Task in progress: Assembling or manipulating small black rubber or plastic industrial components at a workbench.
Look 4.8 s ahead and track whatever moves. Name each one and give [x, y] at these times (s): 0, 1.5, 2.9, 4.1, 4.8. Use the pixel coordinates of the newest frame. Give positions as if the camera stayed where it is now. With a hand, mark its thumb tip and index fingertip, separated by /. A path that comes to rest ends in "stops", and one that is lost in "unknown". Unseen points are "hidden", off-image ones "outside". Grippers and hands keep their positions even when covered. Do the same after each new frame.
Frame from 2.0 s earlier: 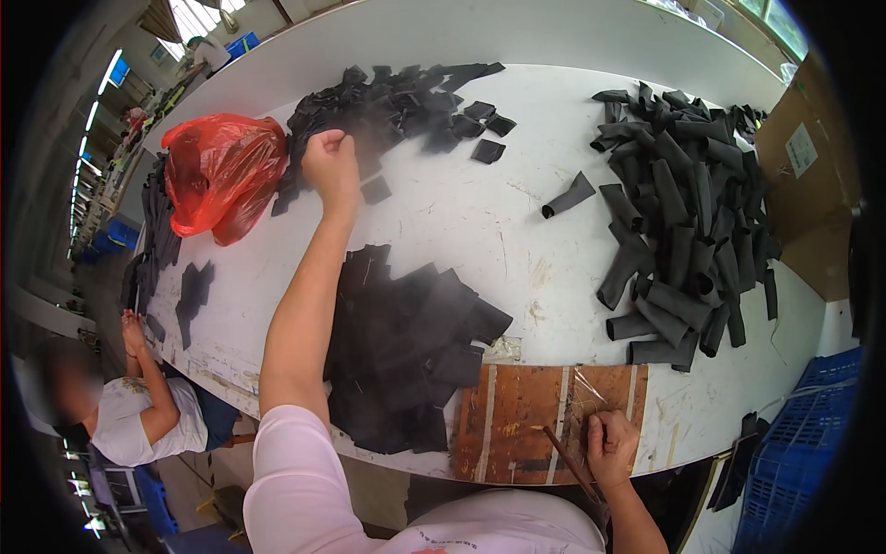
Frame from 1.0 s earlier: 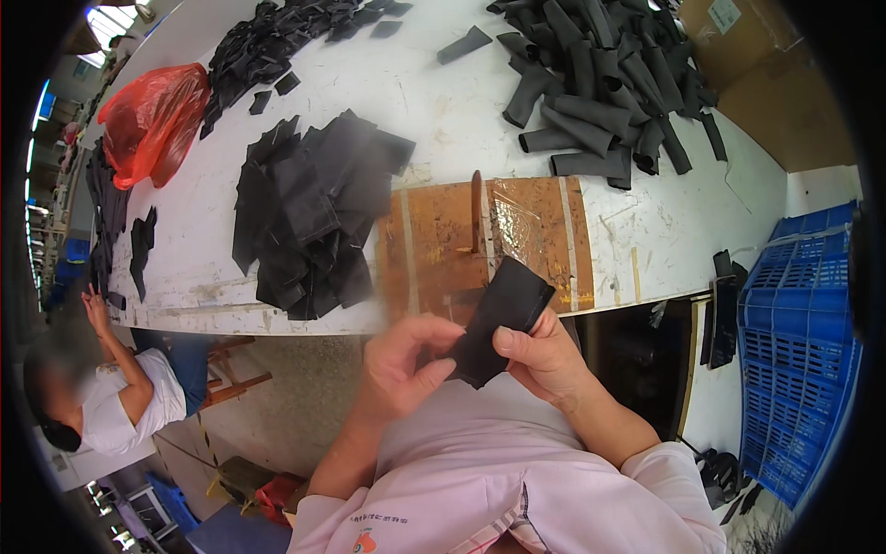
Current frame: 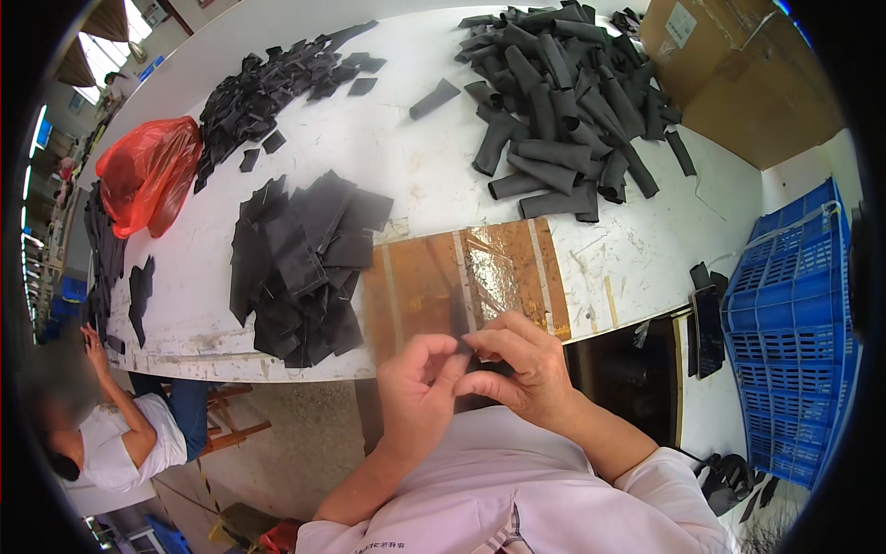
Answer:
black fabric sleeve: [482, 357] [436, 319] [434, 258] [429, 258] [562, 62]
left hand: [458, 355]/[456, 350] [404, 302]/[416, 264] [434, 272]/[434, 244] [375, 249]/[400, 234] [348, 205]/[334, 200]
right hand: [462, 388]/[472, 342] [451, 270]/[464, 288] [448, 283]/[470, 270] [449, 290]/[474, 277] [542, 105]/[498, 151]

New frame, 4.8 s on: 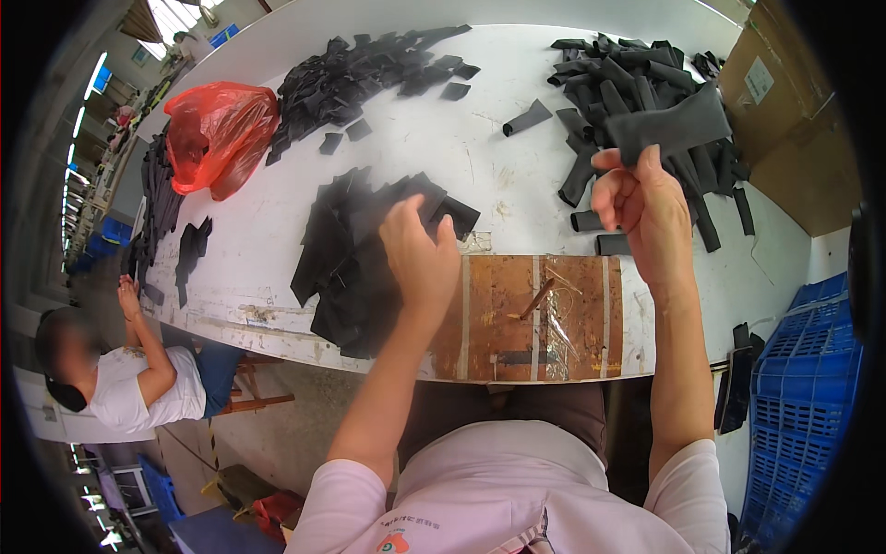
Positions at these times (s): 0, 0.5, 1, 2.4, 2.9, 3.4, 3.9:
black fabric sleeve: [669, 126] [657, 145] hidden hidden hidden hidden hidden
black fabric sleeve: hidden [433, 216] [530, 358] [535, 355] [495, 353] [503, 321] [511, 327]
left hand: [438, 215]/[424, 206] [420, 220]/[413, 215] [499, 392]/[497, 352] [499, 390]/[500, 374] [494, 369]/[495, 364] [492, 357]/[491, 352] [484, 355]/[483, 335]
right hand: [649, 167]/[599, 197] [528, 361]/[527, 355] [540, 339]/[526, 346] [553, 336]/[534, 336] [515, 367]/[525, 370] [520, 364]/[518, 347] [516, 358]/[520, 371]

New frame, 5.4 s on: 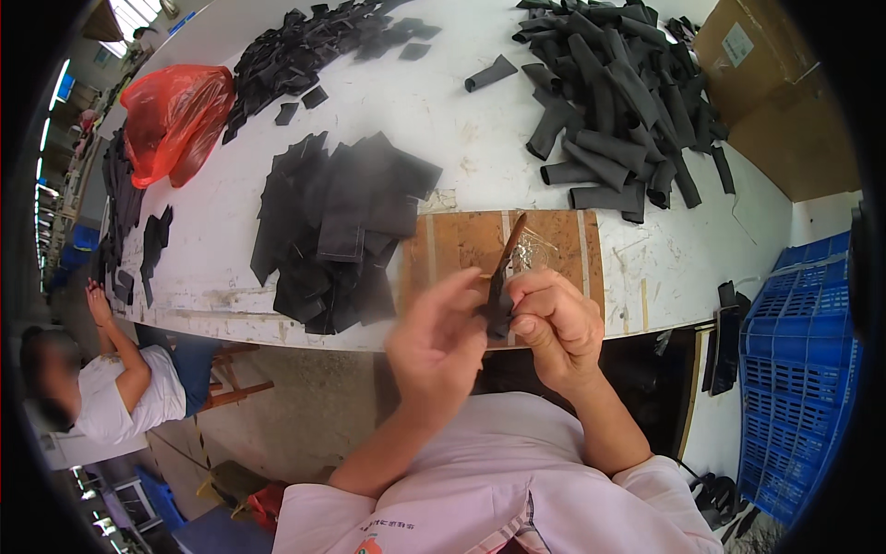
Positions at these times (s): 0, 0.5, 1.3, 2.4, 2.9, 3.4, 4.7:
black fabric sleeve: [498, 305] [485, 326] [500, 309] [498, 240] [517, 258] [485, 235] [522, 247]
left hand: [479, 327]/[480, 279] [467, 349]/[462, 304] [480, 323]/[463, 290] [467, 246]/[486, 213] [487, 274]/[479, 227] [458, 238]/[467, 220] [486, 234]/[499, 209]
right hand: [508, 320]/[516, 317] [503, 315]/[500, 328] [502, 327]/[511, 331] [521, 225]/[520, 256] [515, 237]/[510, 256] [495, 279]/[513, 234] [502, 271]/[522, 272]

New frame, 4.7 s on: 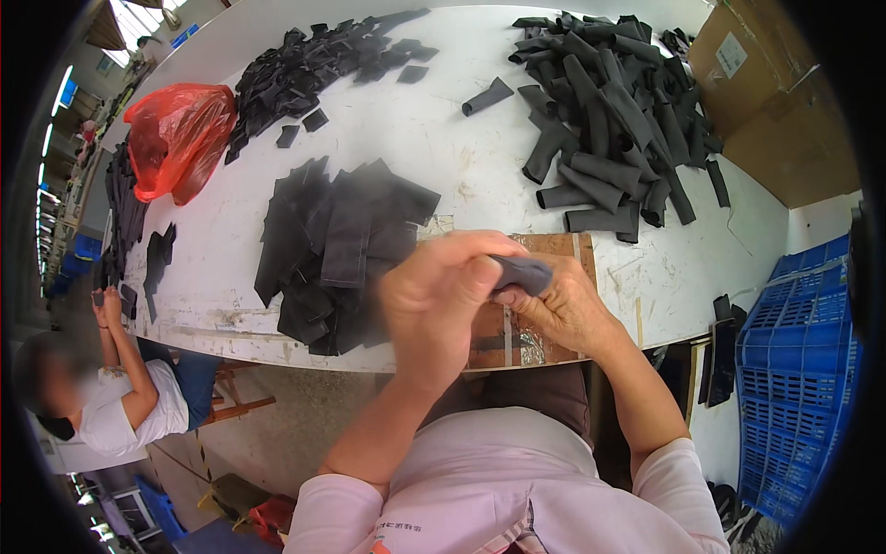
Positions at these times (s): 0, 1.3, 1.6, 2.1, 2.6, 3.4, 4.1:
black fabric sleeve: [346, 247] [416, 307] [465, 347] [469, 345] [435, 304] [492, 390] [499, 281]
left hand: [484, 267]/[496, 243] [384, 306]/[385, 289] [438, 339]/[426, 327] [450, 341]/[451, 342] [454, 336]/[447, 328] [493, 401]/[507, 339] [459, 268]/[489, 240]
right hand: [501, 295]/[521, 296] [442, 356]/[449, 325] [466, 341]/[474, 331] [494, 347]/[493, 329] [482, 332]/[488, 330] [523, 349]/[512, 353] [522, 242]/[518, 271]

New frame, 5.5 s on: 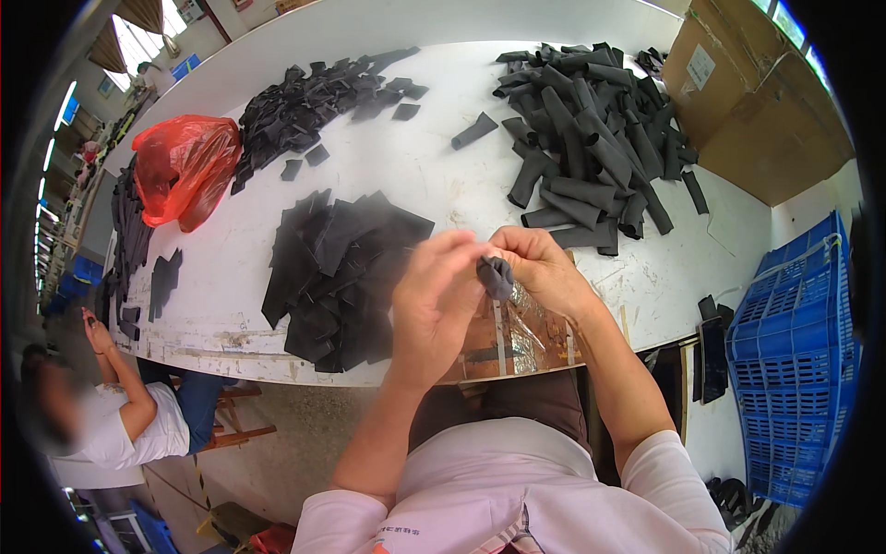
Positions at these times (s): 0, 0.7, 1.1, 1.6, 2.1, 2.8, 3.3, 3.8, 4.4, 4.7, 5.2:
black fabric sleeve: [496, 277] [503, 271] [508, 281] [510, 291] [486, 288] [507, 283] [508, 286] [467, 287] [474, 291] [614, 105] [589, 130]
left hand: [473, 274]/[467, 246] [519, 284]/[521, 269] [519, 295]/[515, 279] [484, 276]/[496, 263] [441, 280]/[461, 263] [497, 283]/[499, 272] [510, 286]/[507, 278] [411, 264]/[434, 262] [428, 268]/[452, 272] [386, 249]/[365, 234] [333, 231]/[325, 232]
right hand: [490, 250]/[491, 269] [485, 305]/[492, 302] [490, 305]/[486, 292] [492, 310]/[497, 295] [480, 316]/[501, 308] [486, 314]/[491, 306] [484, 316]/[483, 302] [485, 320]/[511, 312] [481, 316]/[506, 313] [582, 141]/[549, 177] [499, 331]/[494, 354]

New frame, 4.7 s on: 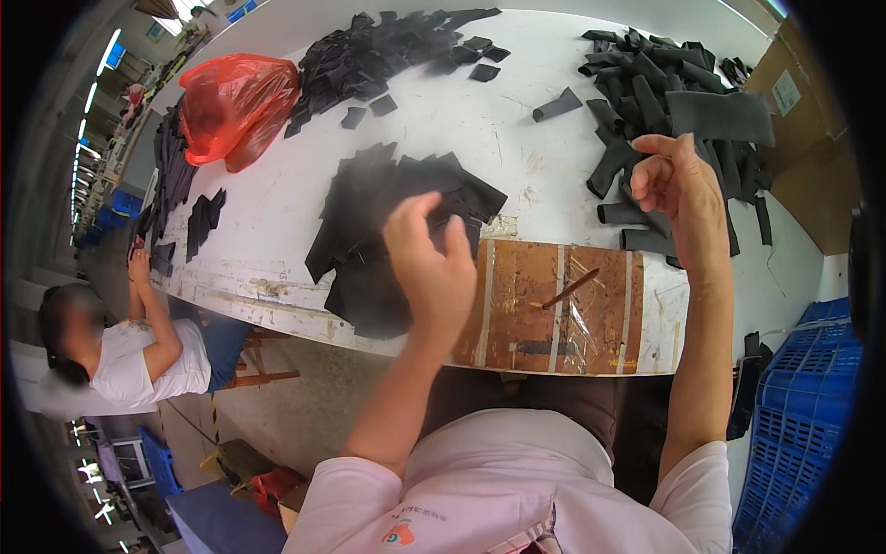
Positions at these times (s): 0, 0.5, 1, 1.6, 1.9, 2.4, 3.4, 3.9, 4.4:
black fabric sleeve: [718, 118] [687, 135] [687, 135] hidden hidden hidden hidden hidden hidden
black fabric sleeve: hidden [369, 166] [455, 254] [549, 355] [560, 346] [558, 344] [546, 328] [513, 337] [526, 343]
left hand: [456, 220]/[435, 200] [393, 189]/[384, 190] [410, 234]/[404, 234] [509, 329]/[519, 330] [514, 337]/[516, 331] [554, 364]/[552, 364] [528, 358]/[525, 352] [511, 368]/[507, 343] [512, 371]/[511, 345]
right hand: [689, 150]/[645, 178] [560, 329]/[548, 349] [521, 370]/[520, 365] [549, 358]/[549, 347] [556, 346]/[571, 345] [573, 358]/[576, 346] [539, 364]/[548, 353] [528, 359]/[527, 360] [540, 350]/[540, 363]

